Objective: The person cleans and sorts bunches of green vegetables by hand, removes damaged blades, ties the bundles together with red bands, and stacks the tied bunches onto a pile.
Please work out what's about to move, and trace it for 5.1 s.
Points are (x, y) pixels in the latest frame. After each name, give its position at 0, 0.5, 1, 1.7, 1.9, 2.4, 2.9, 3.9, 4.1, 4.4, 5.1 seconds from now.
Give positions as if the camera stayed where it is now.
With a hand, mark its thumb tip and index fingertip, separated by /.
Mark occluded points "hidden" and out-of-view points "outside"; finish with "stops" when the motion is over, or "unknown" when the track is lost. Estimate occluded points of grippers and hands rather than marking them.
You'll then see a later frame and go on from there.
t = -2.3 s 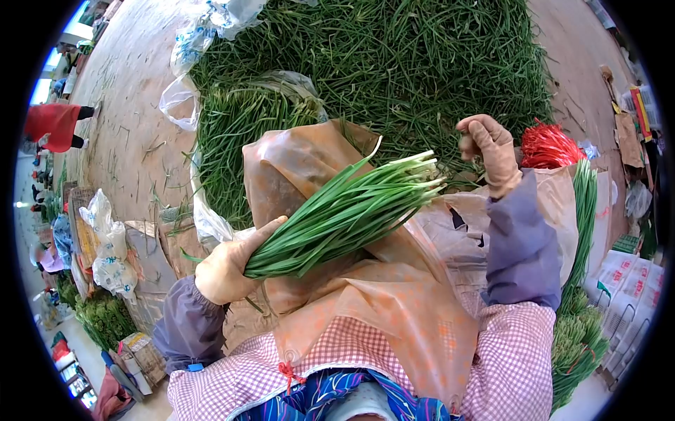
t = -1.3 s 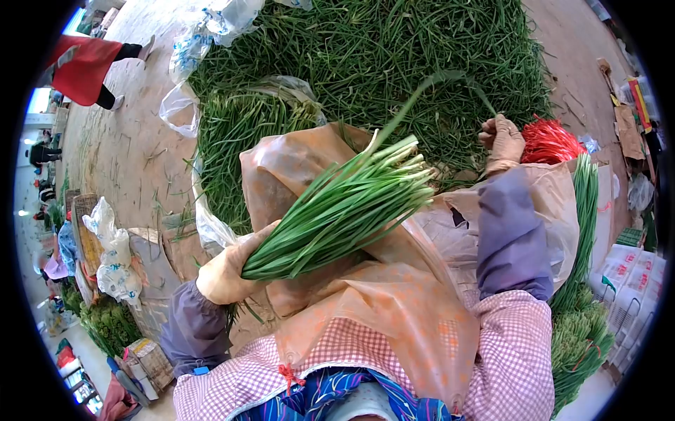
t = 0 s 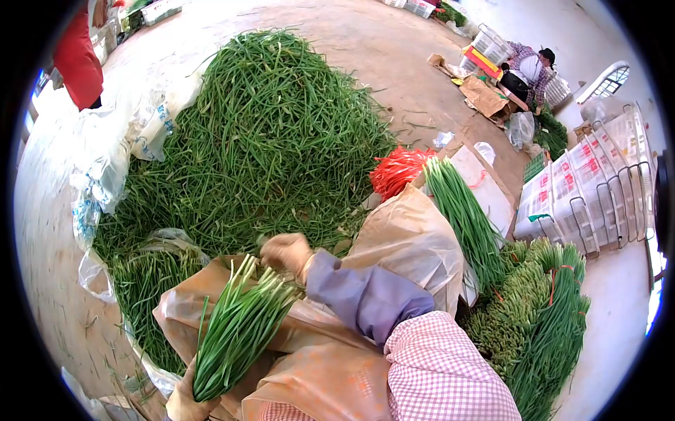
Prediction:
bunch of green chives with pale stem ends: (238, 328) (233, 333) (158, 266) (235, 346) (238, 361) (256, 344) (265, 347) (251, 362) (256, 362) (258, 361) (249, 357)
left hand: (214, 396)/(198, 358) (208, 404)/(195, 367) (152, 328)/(130, 270) (252, 414)/(218, 382) outside/(227, 393) (260, 366)/(205, 300) (263, 353)/(256, 306) (246, 362)/(250, 325) (256, 357)/(263, 323) (259, 358)/(269, 324) (248, 350)/(252, 314)
right hand: (263, 248)/(263, 251) (255, 257)/(259, 270) (263, 265)/(253, 274) (231, 261)/(200, 282) (243, 264)/(210, 288) (250, 260)/(215, 276) (253, 261)/(225, 267) (253, 293)/(233, 289) (260, 297)/(241, 292) (285, 260)/(243, 261) (266, 294)/(241, 280)

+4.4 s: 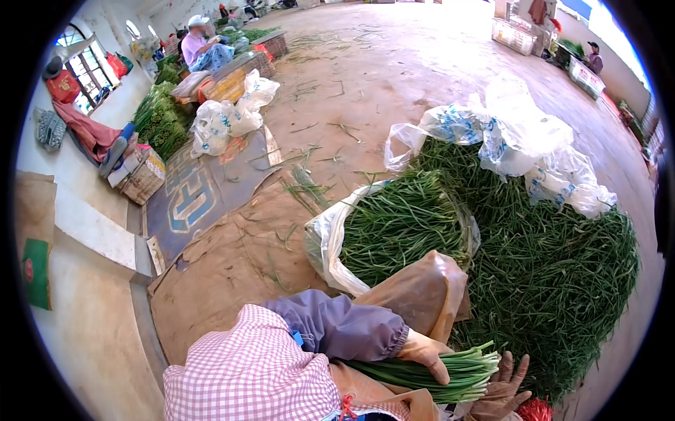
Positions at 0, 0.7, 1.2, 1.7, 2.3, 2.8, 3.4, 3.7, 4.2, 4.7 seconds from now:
bunch of green chives with pale stem ends: (427, 375) (444, 375) (443, 374) (437, 375) (442, 378) (456, 375) (459, 372) (426, 369) (422, 368) (417, 375)
left hand: (445, 384)/(461, 378) (464, 382)/(475, 367) (449, 388)/(470, 369) (451, 387)/(466, 369) (454, 383)/(467, 372) (467, 370)/(472, 366) (465, 376)/(476, 364) (460, 388)/(465, 373) (466, 382)/(466, 378) (454, 394)/(458, 387)
right hand: (530, 390)/(523, 355) (509, 385)/(499, 351) (499, 367)/(509, 349) (488, 355)/(484, 355) (511, 352)/(503, 353) (491, 393)/(497, 379) (499, 383)/(497, 353) (510, 374)/(509, 338) (497, 360)/(510, 340) (481, 362)/(496, 336)

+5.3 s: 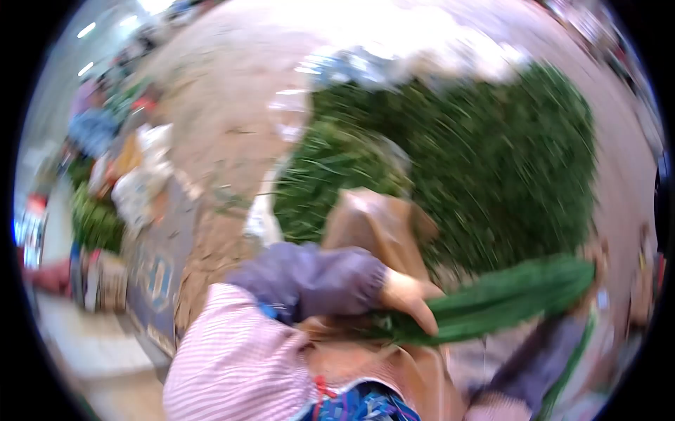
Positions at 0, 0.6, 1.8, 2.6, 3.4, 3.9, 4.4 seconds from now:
bunch of green chives with pale stem ends: (490, 300) (525, 277) (525, 273) (539, 301) (529, 299) (584, 319) (567, 346)
left hand: (434, 335)/(449, 324) (418, 237)/(411, 245) (557, 290)/(557, 258) (568, 297)/(566, 291) (554, 307)/(558, 294) (608, 328)/(605, 315) (563, 361)/(566, 349)
right hand: (596, 257)/(596, 239) (603, 281)/(610, 273) (529, 323)/(580, 287) (552, 326)/(561, 318) (566, 300)/(566, 278) (557, 350)/(588, 322) (561, 356)/(588, 353)

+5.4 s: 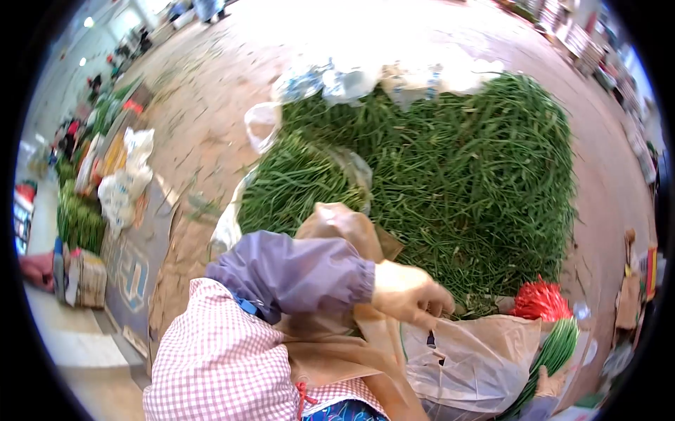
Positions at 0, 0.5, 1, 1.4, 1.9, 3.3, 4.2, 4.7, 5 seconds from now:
bunch of green chives with pale stem ends: (548, 358) (563, 344) stops
bunch of green chives with ragged stem ends: hidden hidden hidden hidden (329, 190) (312, 197) stops
left hand: (430, 327)/(448, 311) (294, 208)/(296, 205) (336, 214)/(337, 194) (341, 217)/(335, 188) (339, 217)/(339, 190) (311, 191)/(315, 181) (312, 192)/(314, 182) (305, 189)/(310, 179) (307, 191)/(310, 181)
right hand: (546, 373)/(575, 359) (344, 205)/(345, 191) (306, 253)/(303, 258) (316, 248)/(314, 249) (332, 243)/(334, 236) (327, 198)/(329, 199) (332, 198)/(339, 199) (327, 195)/(329, 195) (350, 211)/(348, 209)

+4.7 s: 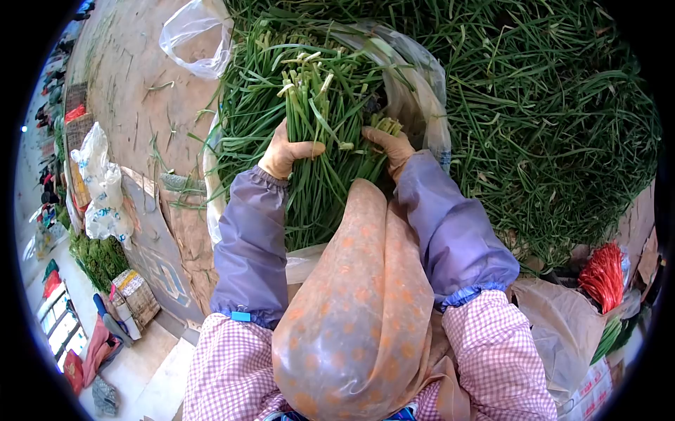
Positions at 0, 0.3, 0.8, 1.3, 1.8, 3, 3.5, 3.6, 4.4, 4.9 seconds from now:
bunch of green chives with ragged stem ends: (322, 142) (327, 144) (328, 146) (328, 143) (365, 157) (600, 317) (543, 406) (535, 407) (494, 390) (440, 413)
left hand: (321, 149)/(322, 116) (328, 150)/(326, 119) (331, 152)/(328, 119) (334, 153)/(330, 122) (368, 162)/(354, 117) unknown
right hand: (364, 132)/(366, 125) (416, 159)/(411, 151) (378, 117)/(381, 118) (376, 117)/(385, 118) (419, 147)/(420, 141) unknown

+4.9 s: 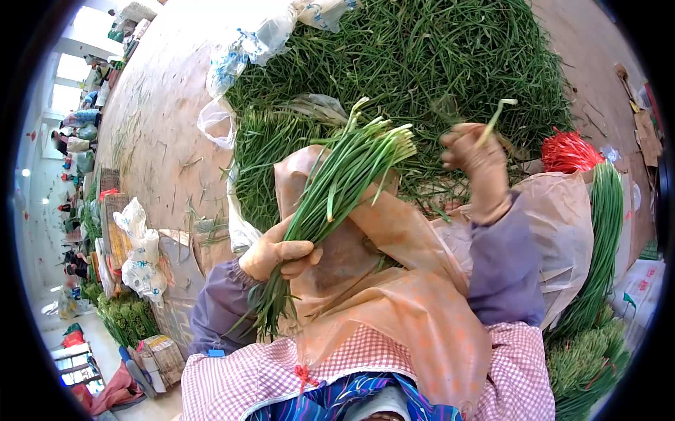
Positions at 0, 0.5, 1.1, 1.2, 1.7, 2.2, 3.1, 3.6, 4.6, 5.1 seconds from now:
bunch of green chives with ragged stem ends: (329, 198) (341, 209) (338, 206) (339, 205) (350, 213) (356, 222) (349, 220) (359, 219) (371, 234) (357, 217)
left hand: (311, 247)/(322, 220) (308, 258)/(327, 234) (307, 258)/(325, 238) (305, 255)/(324, 237) (316, 269)/(334, 240) (316, 269)/(336, 241) (316, 268)/(337, 243) (321, 273)/(338, 243) (321, 281)/(345, 242) (308, 267)/(332, 246)
right hand: (455, 134)/(457, 128) (501, 102)/(488, 105) (440, 161)/(437, 162) (466, 153)/(463, 153) (475, 139)/(465, 140) (435, 127)/(434, 140) (448, 116)/(436, 116) (438, 172)/(432, 158) (415, 154)/(409, 163) (422, 159)/(402, 163)

